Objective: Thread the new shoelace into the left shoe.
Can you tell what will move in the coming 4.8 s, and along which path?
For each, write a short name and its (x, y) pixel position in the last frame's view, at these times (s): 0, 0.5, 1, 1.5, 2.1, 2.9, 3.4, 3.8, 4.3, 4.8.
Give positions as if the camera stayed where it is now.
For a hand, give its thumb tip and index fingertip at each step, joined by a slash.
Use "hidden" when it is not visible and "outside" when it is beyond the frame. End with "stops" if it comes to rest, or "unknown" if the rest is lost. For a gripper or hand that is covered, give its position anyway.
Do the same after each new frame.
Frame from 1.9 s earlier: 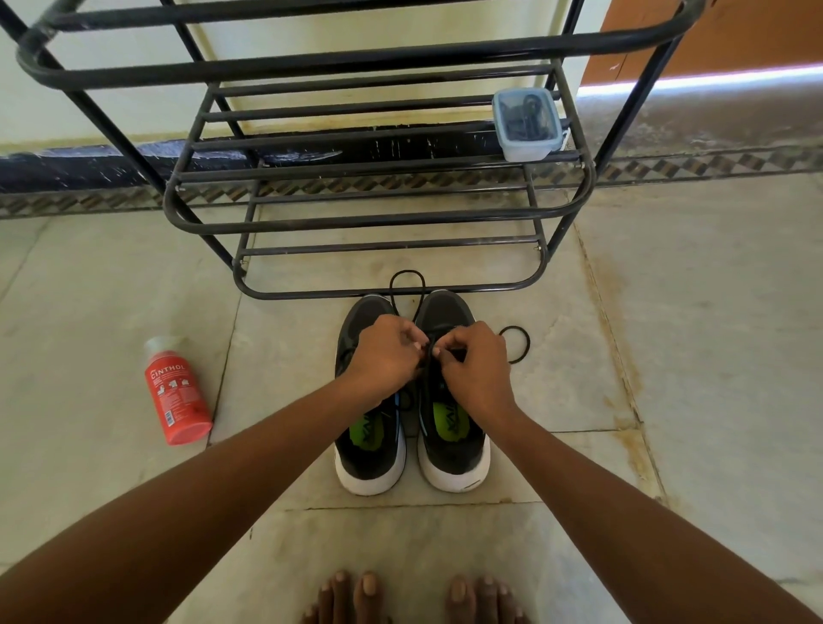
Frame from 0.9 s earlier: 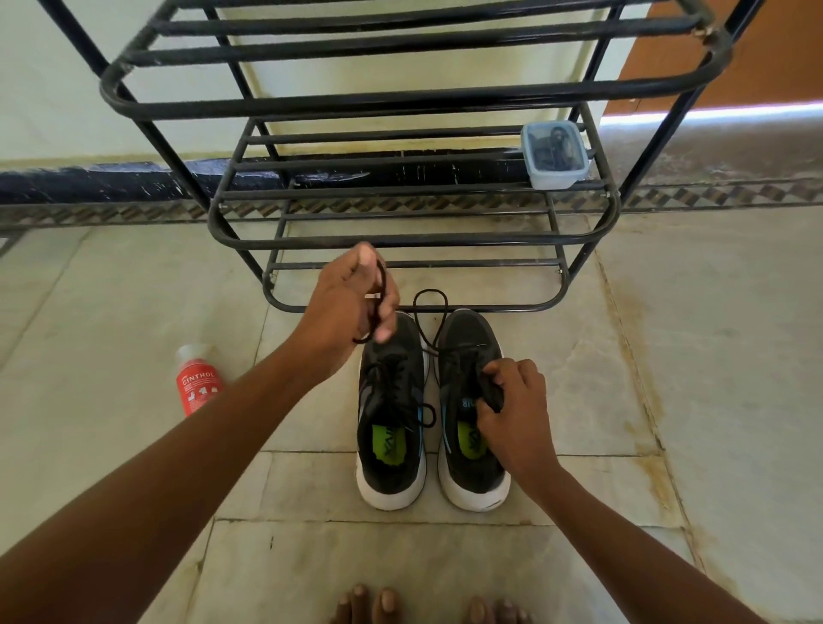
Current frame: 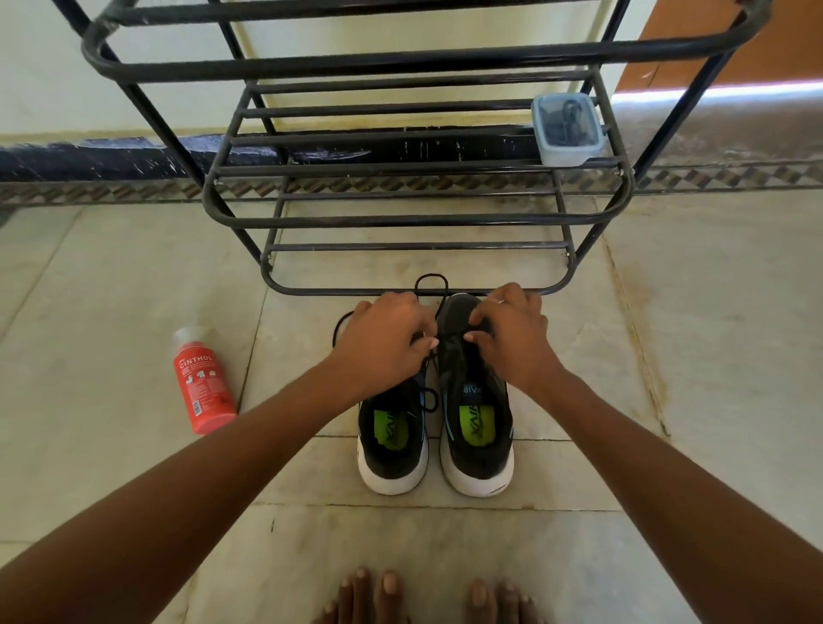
black shoelace: (450, 335) (488, 326) (482, 342) (485, 348) (488, 348) (486, 349) (499, 360) (514, 360) (511, 333) (508, 309)
left hand: (436, 337)/(433, 337) (475, 329)/(477, 323) (475, 322)/(476, 328) (473, 341)/(469, 339) (477, 344)/(475, 343) (480, 348)/(476, 338) (478, 360)/(475, 317) (478, 357)/(474, 320) (484, 364)/(479, 322) (485, 303)/(489, 300)
right hand: (470, 334)/(472, 322) (505, 323)/(501, 324) (488, 364)/(486, 355) (496, 359)/(493, 347) (496, 355)/(492, 345) (496, 344)/(491, 349) (512, 367)/(525, 375) (523, 342)/(530, 347) (530, 317)/(533, 328) (537, 327)/(528, 333)

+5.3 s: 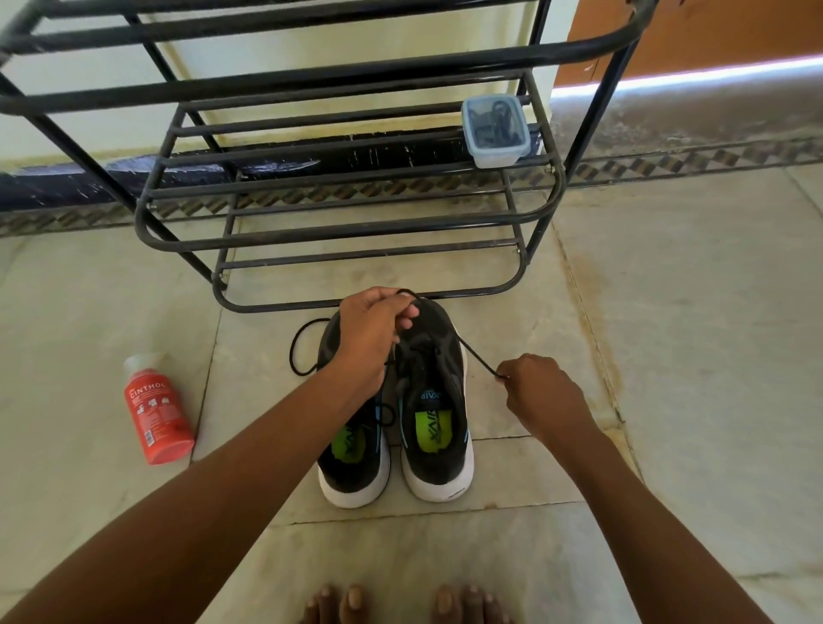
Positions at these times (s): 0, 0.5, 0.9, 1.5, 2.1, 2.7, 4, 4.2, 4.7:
black shoelace: (457, 337) (457, 342) (465, 338) (447, 344) (422, 356) (421, 355) (401, 363) (404, 366) (383, 357)
left hand: (403, 301)/(410, 302) (428, 381)/(419, 355) (403, 377)/(407, 355) (391, 377)/(405, 364) (391, 376)/(404, 362) (398, 361)/(404, 364) (387, 375)/(365, 389) (398, 390)/(372, 404) (383, 362)/(367, 369)
right hand: (507, 375)/(496, 370) (475, 341)/(481, 332) (463, 371)/(470, 361) (445, 371)/(447, 363) (421, 362)/(423, 358) (420, 365)/(421, 361) (443, 385)/(444, 370) (430, 381)/(440, 369) (391, 362)/(383, 332)

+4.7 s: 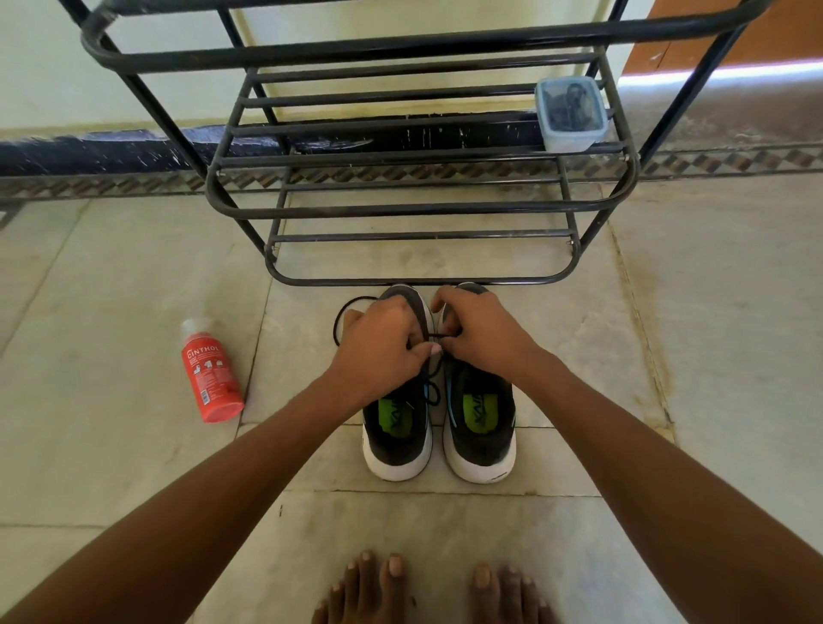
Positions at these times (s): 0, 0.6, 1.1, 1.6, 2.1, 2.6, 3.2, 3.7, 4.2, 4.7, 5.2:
black shoelace: (435, 337) (488, 265) (470, 292) (484, 330) (496, 339) (500, 334) (516, 354) (538, 341) (522, 330) (526, 313) (523, 334)
left hand: (435, 341)/(419, 347) (398, 285)/(410, 289) (425, 310)/(431, 315) (476, 336)/(478, 337) (490, 339)/(483, 334) (491, 345)/(485, 332) (490, 348)/(469, 315) (488, 348)/(470, 327) (493, 349)/(499, 310) (473, 288)/(481, 295) (475, 285)/(480, 288)
right hand: (441, 343)/(436, 313) (530, 271)/(535, 254) (516, 303)/(530, 268) (503, 362)/(501, 354) (509, 368)/(499, 359) (508, 340)/(499, 353) (526, 335)/(524, 337) (535, 340)/(541, 332) (530, 317)/(525, 321) (569, 341)/(552, 350) (564, 381)/(559, 380)

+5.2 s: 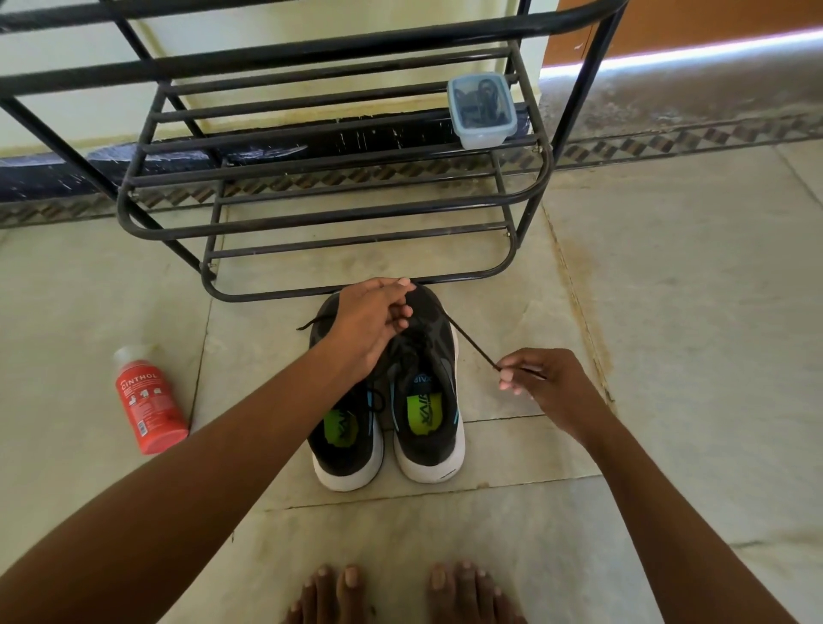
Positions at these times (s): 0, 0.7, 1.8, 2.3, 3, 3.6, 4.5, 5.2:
black shoelace: (460, 331) (476, 306) (417, 341) (434, 336) (379, 352) (406, 353) (412, 348) (402, 292)
left hand: (408, 287)/(415, 289) (426, 378)/(416, 348) (398, 368)/(399, 360) (388, 353)/(396, 356) (360, 327)/(352, 333) (393, 370)/(382, 373) (404, 336)/(398, 351) (365, 280)/(371, 280)
right hand: (504, 372)/(499, 373) (471, 349)/(480, 346) (425, 350)/(416, 351) (413, 357)/(414, 353) (432, 381)/(448, 344) (447, 384)/(446, 350) (442, 385)/(445, 346) (415, 310)/(435, 273)

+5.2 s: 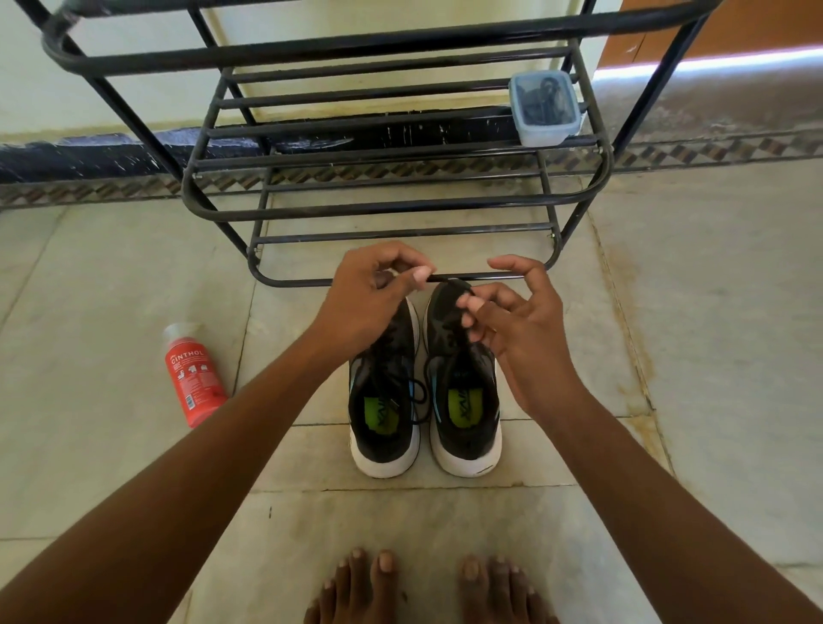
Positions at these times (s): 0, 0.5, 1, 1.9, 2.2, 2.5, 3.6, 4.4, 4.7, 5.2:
black shoelace: (458, 284) (455, 271) (475, 333) (485, 345) (483, 346) (481, 344) (522, 331) (496, 332) (491, 339) (498, 321)
left hand: (421, 271)/(426, 271) (381, 308)/(384, 314) (453, 332)/(459, 332) (475, 340)/(468, 339) (475, 345)/(471, 343) (474, 351)/(462, 333) (473, 357)/(452, 323) (453, 283)/(462, 284) (468, 290)/(474, 284) (478, 278)/(483, 278)
right hand: (471, 303)/(491, 268) (505, 287)/(502, 277) (484, 369)/(487, 359) (493, 367)/(486, 355) (495, 358)/(485, 353) (490, 345)/(482, 348) (544, 269)/(531, 296) (531, 375)/(524, 376) (519, 367)/(517, 364) (522, 379)/(541, 356)

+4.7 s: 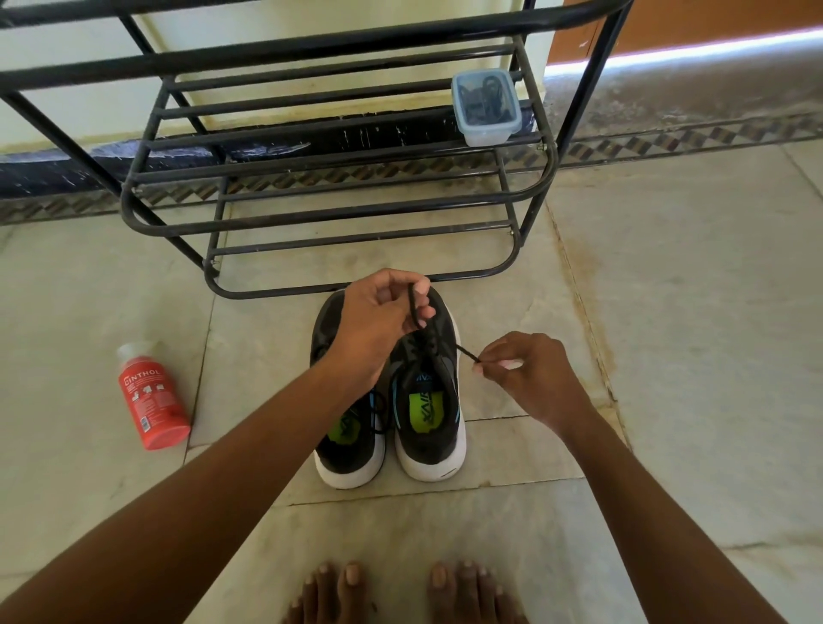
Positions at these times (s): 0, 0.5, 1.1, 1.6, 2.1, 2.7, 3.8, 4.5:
black shoelace: (447, 341) (453, 324) (472, 318) (451, 328) (427, 345) (419, 350) (407, 350) (398, 340)
left hand: (420, 293)/(426, 288) (429, 282)/(434, 281) (430, 342)/(416, 300) (398, 371)/(398, 363) (398, 374)/(396, 361) (389, 364)/(398, 366) (390, 337)/(396, 329) (395, 299)/(400, 297)
right hand: (478, 367)/(476, 364) (481, 380)/(498, 356) (485, 353)/(479, 347) (431, 365)/(433, 360) (412, 364)/(415, 360) (409, 367)/(416, 362) (437, 387)/(448, 356) (437, 385)/(445, 354)

